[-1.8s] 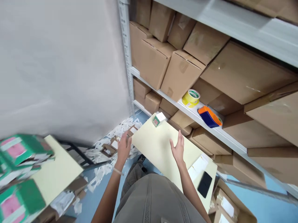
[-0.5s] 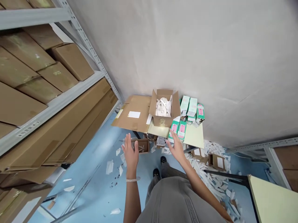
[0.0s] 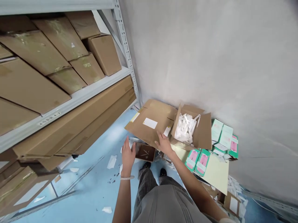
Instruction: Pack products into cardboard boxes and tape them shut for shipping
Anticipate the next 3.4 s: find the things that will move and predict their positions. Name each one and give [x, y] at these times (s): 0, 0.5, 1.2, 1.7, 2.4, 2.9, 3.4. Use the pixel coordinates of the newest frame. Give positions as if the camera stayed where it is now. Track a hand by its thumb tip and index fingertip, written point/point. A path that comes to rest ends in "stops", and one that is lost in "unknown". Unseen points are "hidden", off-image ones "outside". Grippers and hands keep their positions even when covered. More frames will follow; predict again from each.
brown cardboard shipping box with white labels: [151, 122] [151, 122] [152, 117] [152, 95] [184, 98] [233, 173] outside
left hand: [135, 143]/[129, 136] [130, 123]/[131, 117] [117, 112]/[116, 105] [122, 110]/[122, 103] [149, 91]/[150, 87] [187, 136]/[186, 128] outside
right hand: [157, 141]/[157, 131] [144, 141]/[143, 130] [147, 132]/[146, 122] [155, 115]/[154, 105] [208, 158]/[210, 151] outside unknown

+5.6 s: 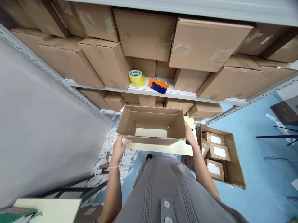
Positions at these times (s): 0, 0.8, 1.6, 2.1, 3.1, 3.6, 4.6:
left hand: [130, 139]/[126, 135] [128, 134]/[122, 123] [130, 134]/[129, 129] [129, 134]/[128, 137] [128, 137]/[130, 136] [131, 135]/[132, 135] [132, 126]/[131, 122]
right hand: [179, 128]/[178, 121] [177, 137]/[184, 122] [176, 132]/[180, 121] [177, 131]/[177, 120] [165, 101]/[171, 102] [168, 93]/[168, 100] [168, 113]/[169, 99]

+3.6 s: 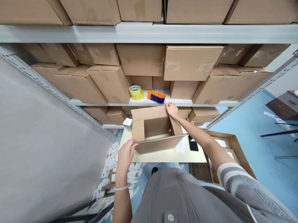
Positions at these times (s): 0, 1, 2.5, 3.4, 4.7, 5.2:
orange and blue tape dispenser: [157, 97] [157, 97] [157, 97] [157, 97] [166, 105] [175, 121]
left hand: [137, 144]/[137, 145] [136, 136]/[135, 133] [136, 134]/[134, 127] [155, 134]/[152, 124] stops
right hand: [166, 102]/[166, 108] [168, 120]/[167, 107] [175, 129]/[178, 121] [176, 129]/[179, 121] [171, 103]/[171, 108] [178, 111]/[184, 119]

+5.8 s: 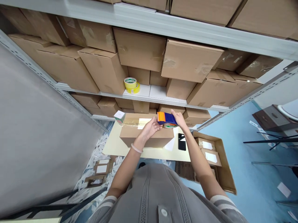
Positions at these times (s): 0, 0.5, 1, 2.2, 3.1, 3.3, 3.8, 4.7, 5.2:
orange and blue tape dispenser: [167, 120] [163, 119] [154, 119] [151, 120] [173, 114] [189, 117] [185, 122] [183, 128] [190, 131]
left hand: [156, 117]/[161, 120] [154, 117]/[150, 121] [115, 117]/[112, 119] [122, 125]/[123, 127] [129, 114]/[129, 112] stops
right hand: [171, 109]/[176, 118] [167, 110]/[174, 119] [157, 110]/[161, 120] [153, 110]/[158, 119] [172, 104]/[179, 113] [190, 107]/[197, 117] [186, 115]/[190, 122] [181, 119]/[183, 124] [194, 122]/[195, 129]

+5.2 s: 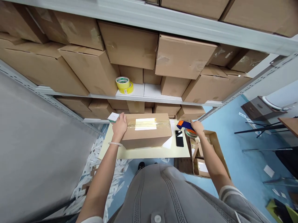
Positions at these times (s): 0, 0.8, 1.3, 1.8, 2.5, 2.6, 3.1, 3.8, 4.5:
brown cardboard shipping box with white labels: [146, 129] [146, 130] [146, 130] [144, 129] [145, 130] [146, 132] [151, 131] [148, 137] [149, 136]
orange and blue tape dispenser: [187, 128] [145, 89] [147, 91] stops
left hand: [125, 116]/[123, 113] [124, 116]/[123, 113] [124, 116]/[123, 113] [125, 116]/[115, 113] [124, 117]/[118, 120] [123, 118]/[120, 123] [122, 123]/[130, 126] [123, 140]/[128, 142] [125, 141]/[127, 144]
right hand: [191, 119]/[192, 125] [145, 89]/[146, 89] [151, 93]/[153, 90] [165, 116]/[165, 116] [167, 117]/[168, 123] [168, 119]/[166, 126] [180, 123]/[171, 126] [171, 142]/[167, 146] [171, 142]/[168, 147]

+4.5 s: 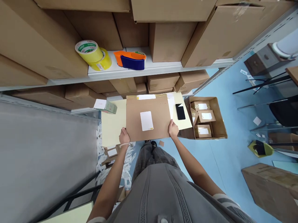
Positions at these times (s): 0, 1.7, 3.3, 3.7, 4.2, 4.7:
brown cardboard shipping box with white labels: [148, 117] [148, 119] [147, 129] [147, 132] [148, 131] [147, 135]
left hand: [123, 129]/[127, 130] [115, 137]/[125, 133] [95, 138]/[97, 126] [142, 129]/[129, 119] [133, 141]/[120, 133] [132, 145]/[118, 138]
right hand: [172, 120]/[170, 124] [178, 126]/[169, 125] [185, 116]/[179, 111] [156, 132]/[155, 117] [166, 130]/[168, 118] [169, 127]/[175, 115]

